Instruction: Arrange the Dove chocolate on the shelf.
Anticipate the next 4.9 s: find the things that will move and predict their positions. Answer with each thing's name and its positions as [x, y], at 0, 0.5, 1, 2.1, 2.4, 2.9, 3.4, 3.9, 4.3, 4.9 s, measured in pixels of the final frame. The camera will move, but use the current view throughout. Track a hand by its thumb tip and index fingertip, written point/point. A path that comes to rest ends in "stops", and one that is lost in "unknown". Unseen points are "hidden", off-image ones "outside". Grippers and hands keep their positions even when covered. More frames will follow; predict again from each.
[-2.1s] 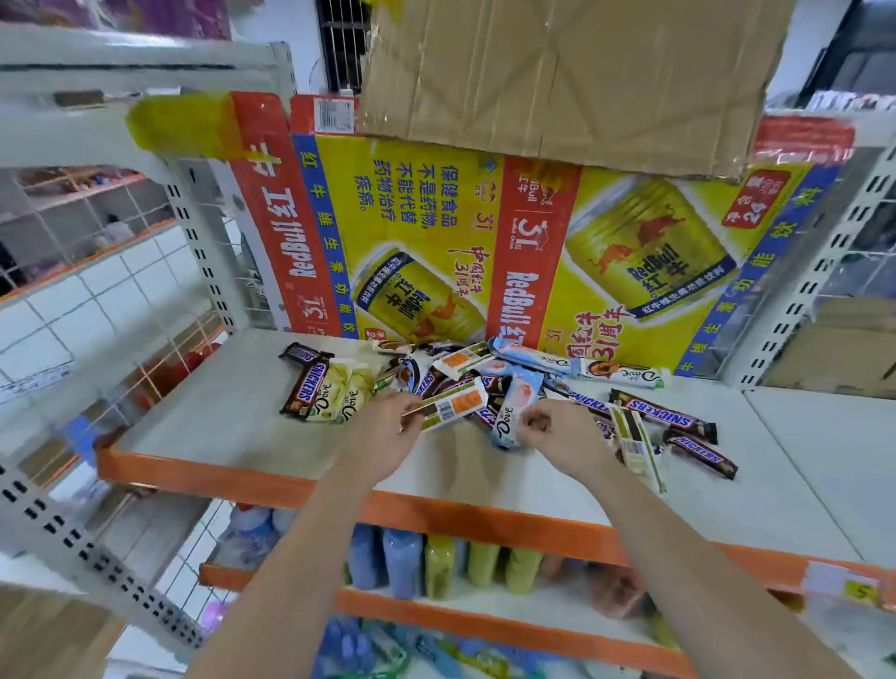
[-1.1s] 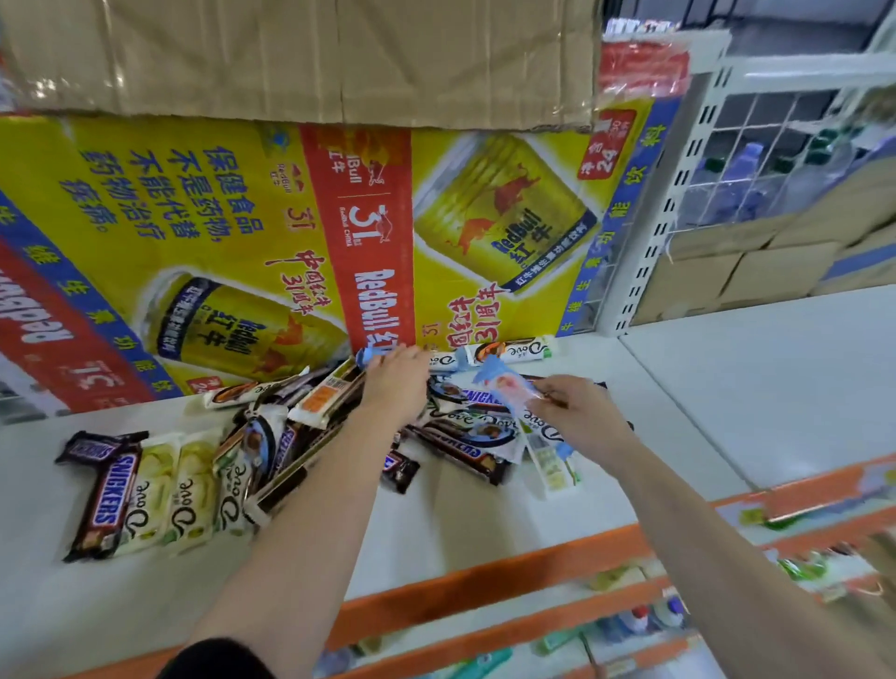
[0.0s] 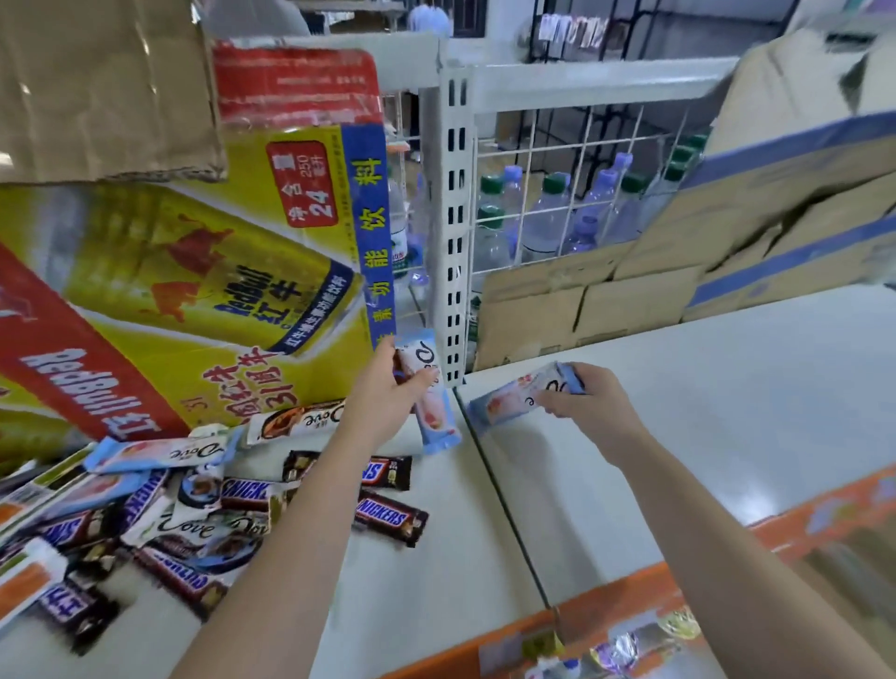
light blue and pink Dove bar: [524, 395] [648, 340] [528, 356] [539, 343] [539, 343] hidden hidden hidden hidden hidden
light blue and pink Dove bar: [428, 392] [525, 382] [524, 423] [523, 369] [520, 360] [528, 356] stops
brown Snickers bar: [357, 469] [357, 469] [357, 469] [357, 469] [357, 469] [357, 469] [357, 469] [347, 462] [340, 453] [332, 461]
brown Snickers bar: [179, 577] [179, 577] [179, 577] [179, 577] [179, 577] [179, 577] [179, 577] [201, 574] [206, 571] [200, 593]
left hand: [440, 365]/[417, 343] [530, 372]/[506, 353] [514, 436]/[510, 421] [503, 381]/[499, 367] [501, 375]/[496, 364] [494, 382]/[484, 374] [337, 512]/[329, 500] [203, 560]/[205, 554] [217, 554]/[199, 548] [253, 574]/[200, 551]
right hand: [540, 398]/[548, 398] [624, 327]/[641, 325] [535, 353]/[514, 347] [622, 392]/[612, 393] [627, 389]/[611, 394] [604, 396]/[595, 395] [415, 456]/[406, 452] [366, 464]/[363, 448] [360, 458]/[360, 444] [354, 464]/[351, 451]

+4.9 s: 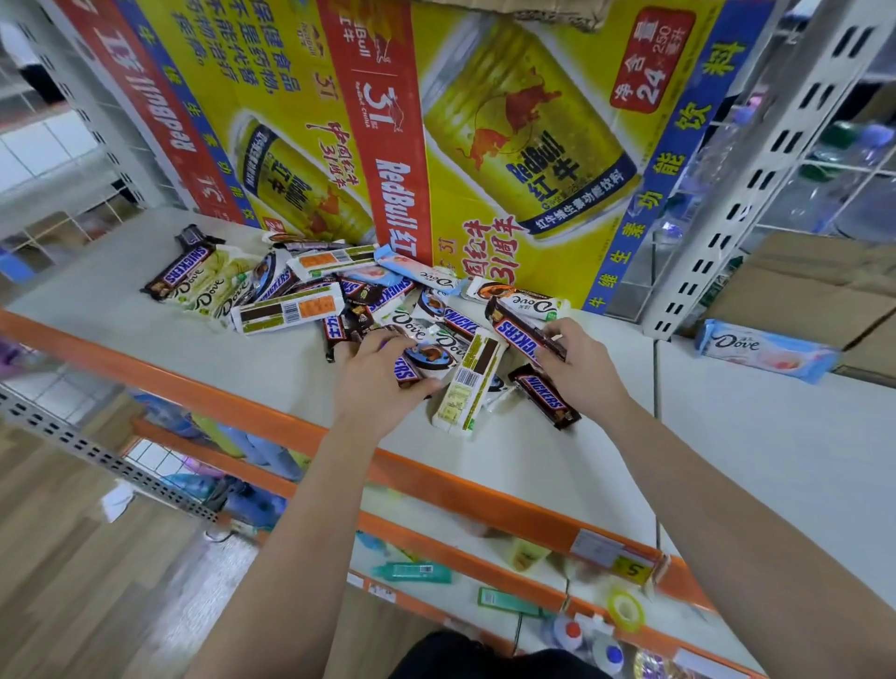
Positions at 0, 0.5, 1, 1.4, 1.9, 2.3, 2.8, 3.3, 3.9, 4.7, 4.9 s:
brown Snickers bar: [524, 335] [554, 341] [736, 373] outside outside outside outside outside outside outside outside
brown Snickers bar: [403, 368] [393, 332] [657, 339] outside outside outside outside outside outside outside outside
left hand: [439, 375]/[414, 343] [408, 332]/[402, 319] [649, 361]/[648, 319] outside outside outside outside outside outside outside outside
right hand: [541, 345]/[542, 335] [572, 346]/[570, 330] [760, 392]/[763, 378] outside outside outside outside outside outside outside outside

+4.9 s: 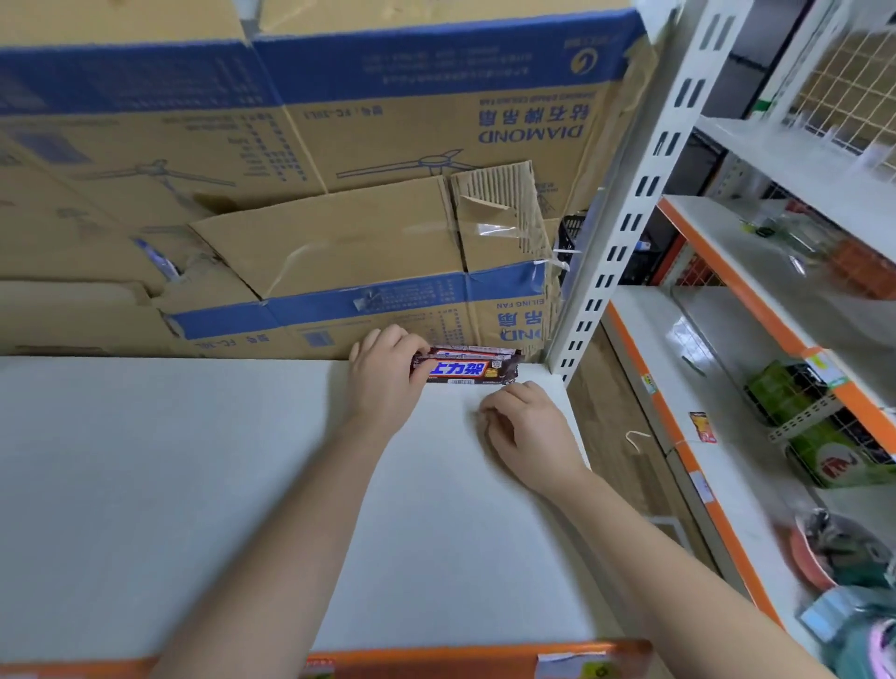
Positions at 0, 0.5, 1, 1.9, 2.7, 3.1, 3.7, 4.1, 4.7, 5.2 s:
white and brown Dove bar: outside outside outside outside outside outside outside outside outside [26, 371]
left hand: [429, 362]/[422, 355] [45, 466]/[54, 451] outside outside outside outside outside outside outside outside
right hand: [494, 415]/[484, 415] [192, 433]/[173, 431] outside outside outside outside outside outside outside [34, 387]/[40, 371]

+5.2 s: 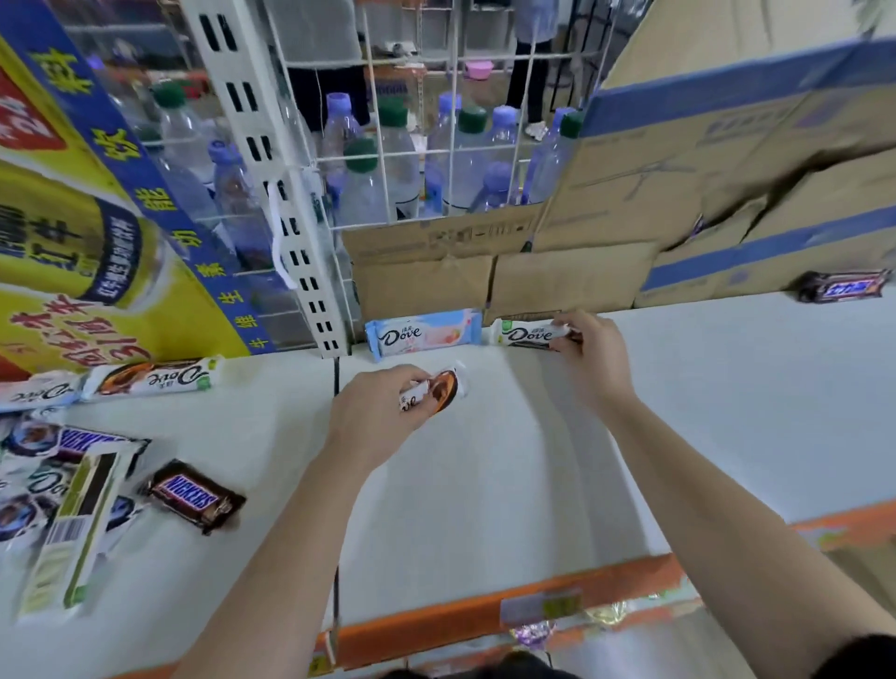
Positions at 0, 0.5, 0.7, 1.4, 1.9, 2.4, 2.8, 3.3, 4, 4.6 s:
white and brown Dove bar: [428, 392] [466, 379] [467, 381] [473, 386] [546, 322] [544, 324] [547, 319] [530, 317] stops
white and brown Dove bar: [533, 333] [529, 318] [534, 318] [529, 319] [554, 305] [554, 305] hidden hidden hidden hidden
white and brown Dove bar: [151, 377] [151, 377] [151, 377] [151, 377] [151, 377] [151, 377] [151, 377] [151, 377] [123, 383] [160, 394]
left hand: [434, 393]/[430, 377] [464, 387]/[456, 365] [465, 388]/[457, 365] [477, 394]/[475, 377] [546, 324]/[548, 312] [538, 327]/[535, 318] [499, 322]/[494, 329] [159, 459]/[161, 455] outside [7, 408]/[18, 365]
right hand: [560, 343]/[555, 330] [558, 327]/[537, 307] [560, 317]/[564, 310] [560, 316]/[575, 318] [613, 357]/[605, 355] [613, 359]/[606, 360] [578, 349]/[568, 342] [284, 410]/[269, 400] [141, 397]/[134, 370] [161, 425]/[187, 378]

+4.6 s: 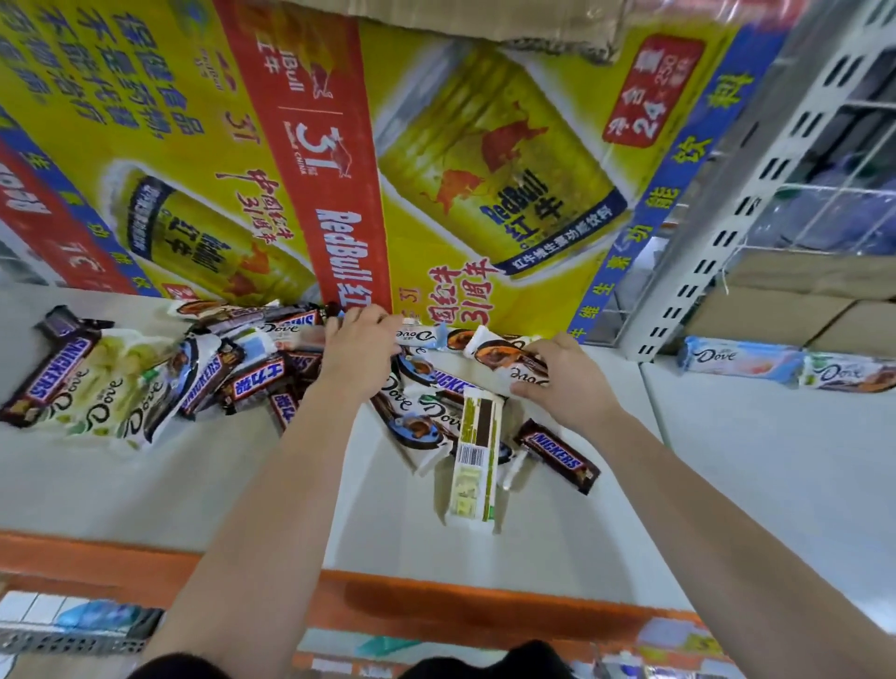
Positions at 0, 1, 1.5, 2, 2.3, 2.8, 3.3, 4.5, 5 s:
white and brown Dove bar: [510, 358] [805, 389] [868, 386] [829, 376] [826, 374] [851, 376] stops
light blue and pink Dove bar: [406, 335] [667, 360] [782, 400] [788, 400] [798, 399] [776, 375] [757, 369] stops
white and brown Dove bar: [462, 339] [462, 339] [462, 339] [462, 339] [462, 339] [462, 339] [462, 339] [462, 339] [491, 355]
left hand: [393, 340]/[400, 308] [668, 372]/[647, 365] [796, 400]/[776, 387] [798, 403]/[773, 374] [797, 395]/[784, 387] [756, 380]/[762, 358] [725, 369]/[727, 362] [497, 387]/[497, 379] [414, 369]/[421, 364]
right hand: [509, 386]/[525, 350] [823, 365]/[805, 365] outside/[881, 379] [869, 385]/[857, 373] [865, 385]/[861, 369] [843, 435]/[830, 425] [837, 435]/[824, 426] [569, 378]/[555, 356] [507, 379]/[526, 359]

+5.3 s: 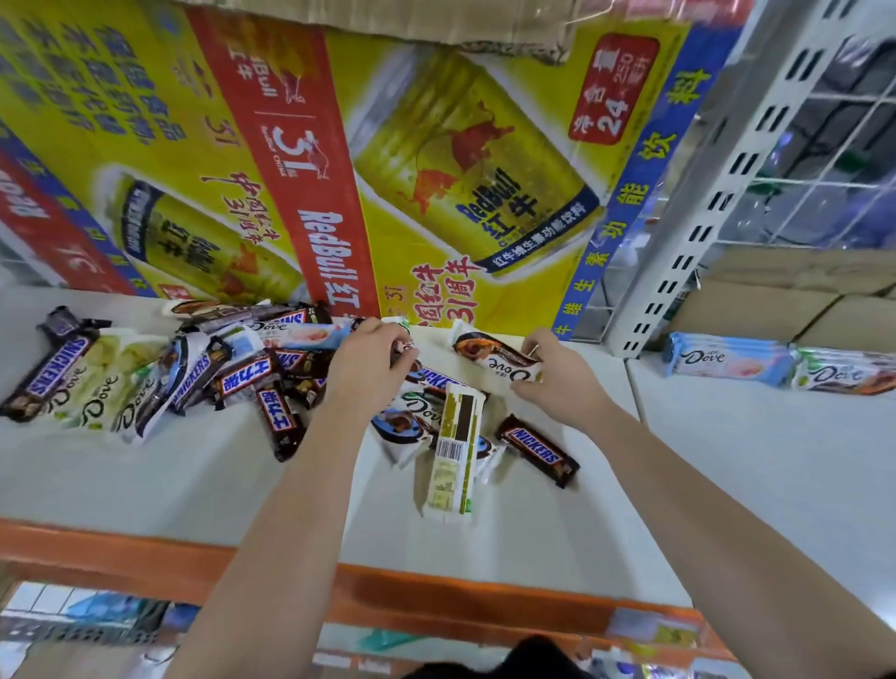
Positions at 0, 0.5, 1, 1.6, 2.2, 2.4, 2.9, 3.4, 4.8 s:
white and brown Dove bar: [497, 354] [526, 360] [754, 397] [879, 392] [850, 376] [856, 376] [878, 386] stops
white Dove bar with blue swirl: [399, 340] [421, 330] [598, 339] [736, 388] [730, 403] [720, 401] [710, 375] [846, 368] outside
left hand: [414, 348]/[407, 341] [435, 337]/[410, 288] [609, 319]/[605, 255] [741, 386]/[744, 366] [735, 415]/[732, 396] [722, 412]/[717, 394] [708, 380]/[699, 363] [846, 372]/[840, 357] outside
right hand: [516, 383]/[526, 354] [540, 373]/[547, 373] [749, 364]/[737, 370] [881, 402]/[861, 384] [848, 388]/[842, 375] [854, 390]/[847, 379] [834, 427]/[824, 428] outside outside

